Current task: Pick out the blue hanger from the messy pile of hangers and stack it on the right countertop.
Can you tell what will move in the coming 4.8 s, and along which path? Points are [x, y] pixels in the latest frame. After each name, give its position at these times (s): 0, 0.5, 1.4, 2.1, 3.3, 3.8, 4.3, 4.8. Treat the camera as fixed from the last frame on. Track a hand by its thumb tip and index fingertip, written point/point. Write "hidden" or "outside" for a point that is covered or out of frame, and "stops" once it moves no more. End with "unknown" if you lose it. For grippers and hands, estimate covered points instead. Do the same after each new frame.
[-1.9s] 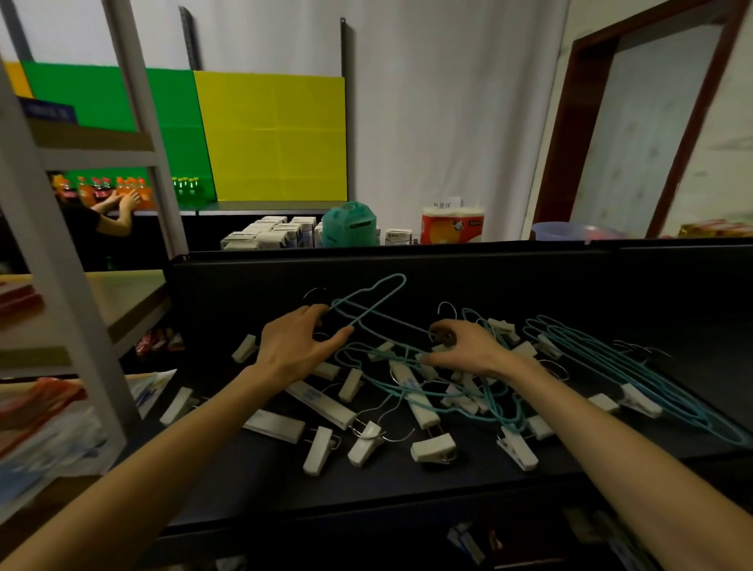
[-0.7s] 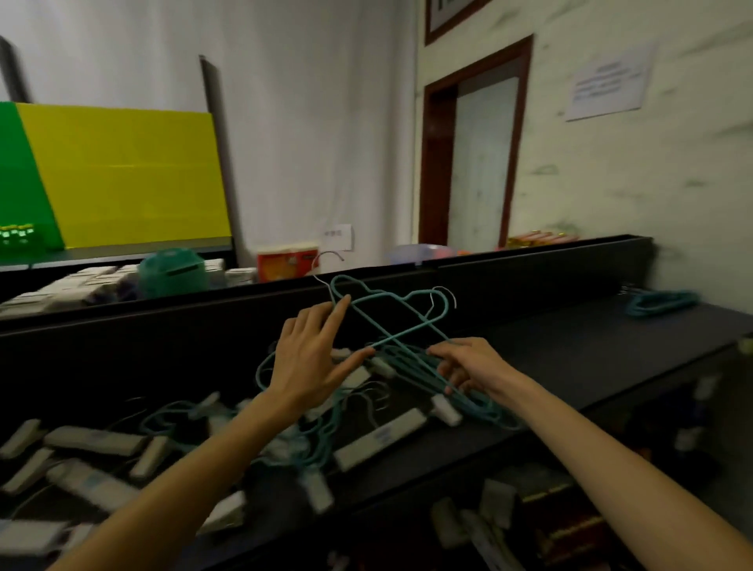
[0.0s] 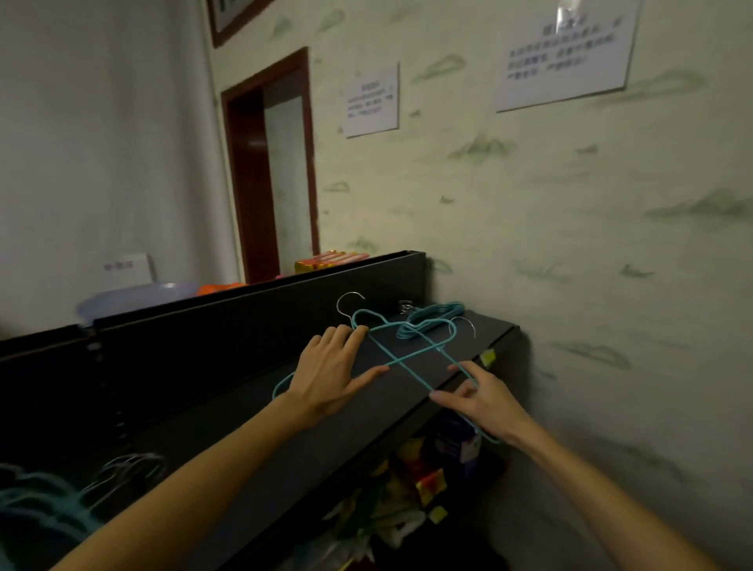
blue hanger with metal hook: [365, 351] [418, 284] [435, 281] [435, 285] [451, 297] [450, 300] stops
blue hanger with metal hook: [427, 370] [447, 299] [426, 315] [428, 317] hidden hidden hidden hidden
left hand: [384, 362]/[360, 327] [419, 293]/[395, 282] [421, 297]/[394, 280] [420, 300]/[392, 285] [450, 308]/[427, 292] [450, 309]/[424, 303] [444, 317]/[417, 311] [437, 326]/[413, 313]
right hand: [433, 393]/[446, 373] [452, 318]/[461, 289] [447, 315]/[427, 305] [448, 314]/[426, 306] [460, 311]/[442, 300] [456, 312]/[443, 306] stops

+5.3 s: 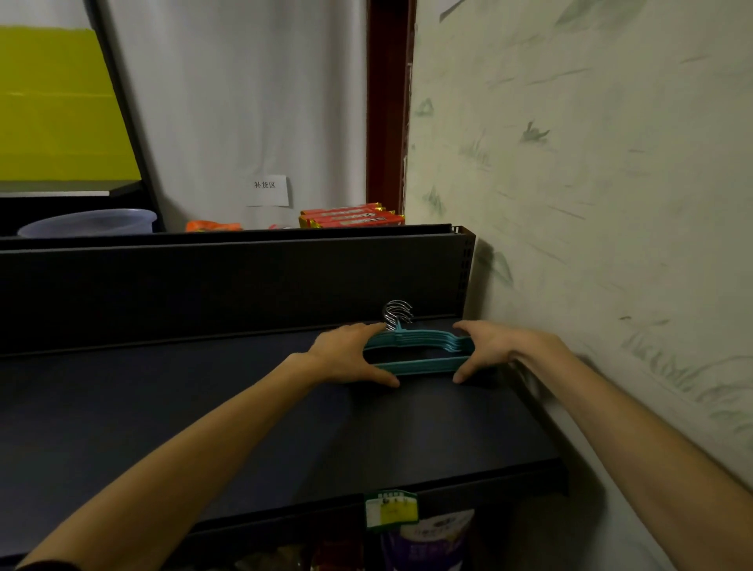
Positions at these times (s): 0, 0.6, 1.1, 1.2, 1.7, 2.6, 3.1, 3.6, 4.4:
blue hanger with metal hook: [404, 350] [321, 372] hidden hidden hidden hidden hidden hidden hidden
left hand: [396, 377]/[380, 321] outside outside outside outside outside outside outside outside
right hand: [449, 375]/[453, 320] [102, 368]/[160, 315] outside outside outside outside outside outside outside

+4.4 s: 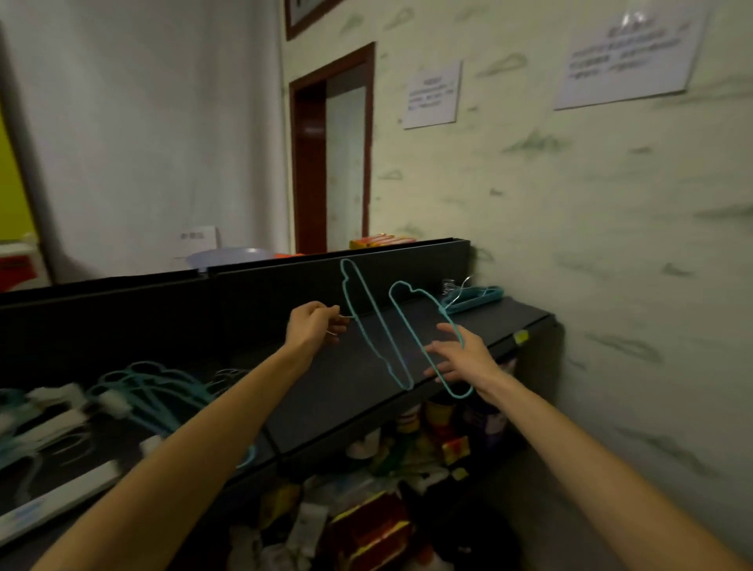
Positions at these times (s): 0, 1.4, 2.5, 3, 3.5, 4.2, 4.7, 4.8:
blue hanger with metal hook: [375, 326] [405, 315] [392, 300] [388, 307] [383, 309] [426, 306] [445, 294] [445, 296]
blue hanger with metal hook: [429, 338] [481, 289] [485, 287] [480, 290] [480, 290] [495, 284] hidden hidden
left hand: [338, 310]/[342, 316] [465, 289]/[458, 292] [454, 290]/[456, 290] [449, 296]/[447, 295] [448, 296]/[443, 294] [433, 237]/[439, 249] [452, 278]/[450, 281] [454, 280]/[452, 286]
right hand: [440, 341]/[441, 327] [481, 283]/[475, 286] [477, 282]/[472, 283] [481, 293]/[477, 289] [480, 294]/[477, 290] [483, 276]/[474, 276] [490, 269]/[488, 268] [488, 273]/[487, 272]

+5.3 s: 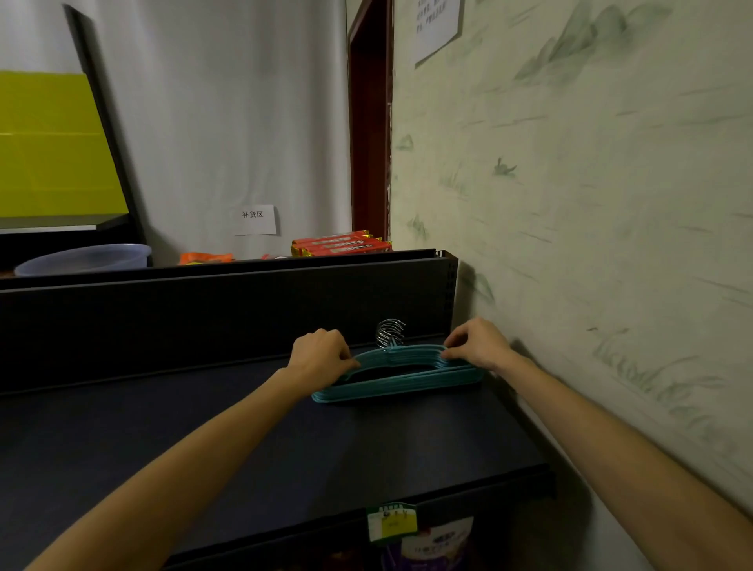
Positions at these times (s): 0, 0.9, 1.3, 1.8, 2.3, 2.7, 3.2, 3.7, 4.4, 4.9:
left hand: [358, 358]/[345, 364] [349, 369]/[333, 377] [271, 369]/[264, 354] outside outside outside outside outside outside outside
right hand: [441, 356]/[444, 349] [440, 363]/[447, 358] [381, 334]/[390, 297] outside outside outside outside outside outside outside

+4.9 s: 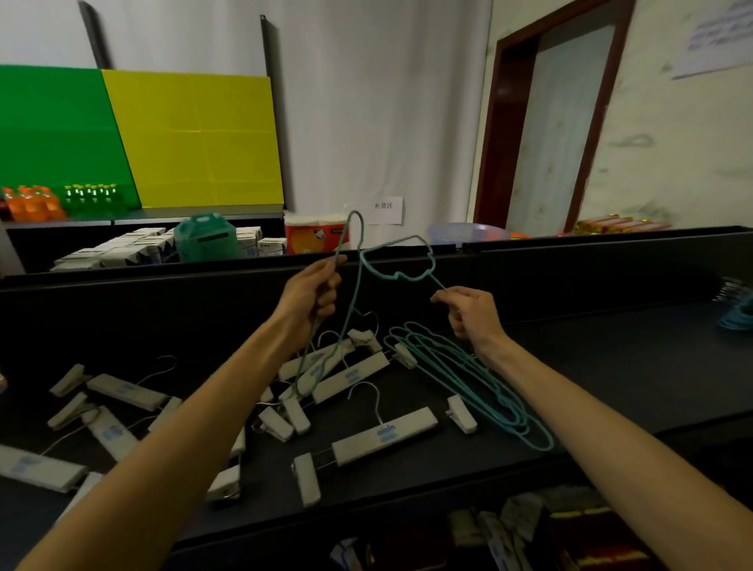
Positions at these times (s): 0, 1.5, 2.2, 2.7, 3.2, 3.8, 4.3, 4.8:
blue hanger with metal hook: [332, 306] [719, 290] [713, 290] [714, 302] [715, 299] [731, 298] [740, 309] [728, 319]
blue hanger with metal hook: [398, 259] outside outside outside outside outside outside outside
left hand: [333, 266]/[348, 261] [734, 265]/[739, 273] [718, 255]/[710, 261] [725, 276]/[716, 279] [711, 265]/[716, 276] [725, 258]/[728, 269] [740, 300]/[736, 311] [736, 307]/[723, 314]
right hand: [446, 294]/[441, 306] outside outside outside outside outside outside outside

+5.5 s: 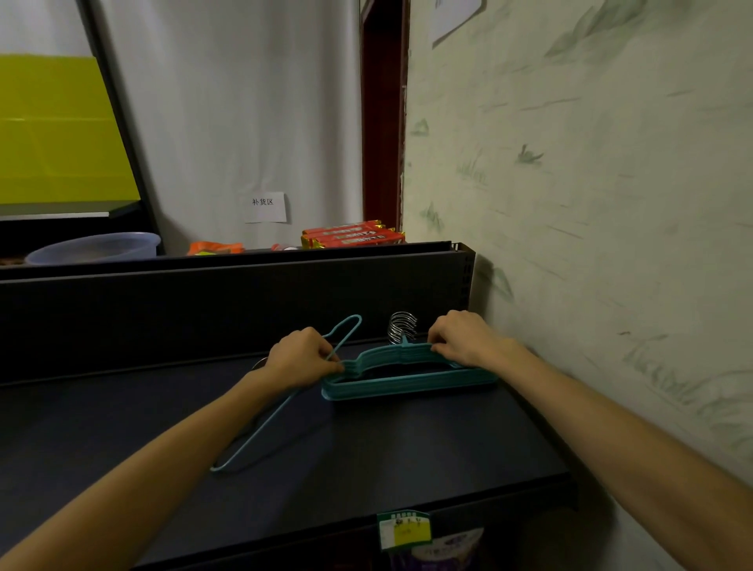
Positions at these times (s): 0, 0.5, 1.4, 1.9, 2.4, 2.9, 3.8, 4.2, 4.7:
blue hanger with metal hook: [282, 390] [298, 293] [341, 318] [400, 320] [406, 359] [406, 361] [410, 356] [410, 356] hidden
left hand: [344, 364]/[338, 368] [276, 223]/[298, 251] [323, 297]/[334, 304] [323, 320]/[327, 328] [333, 362]/[307, 384] [338, 364]/[340, 363] [305, 351]/[297, 356] outside outside
right hand: [431, 343]/[429, 339] [363, 331]/[364, 318] [396, 381]/[385, 371] [483, 329]/[468, 330] [488, 344]/[478, 346] [463, 356]/[461, 346] [407, 325]/[431, 292] [30, 440]/[80, 375] outside

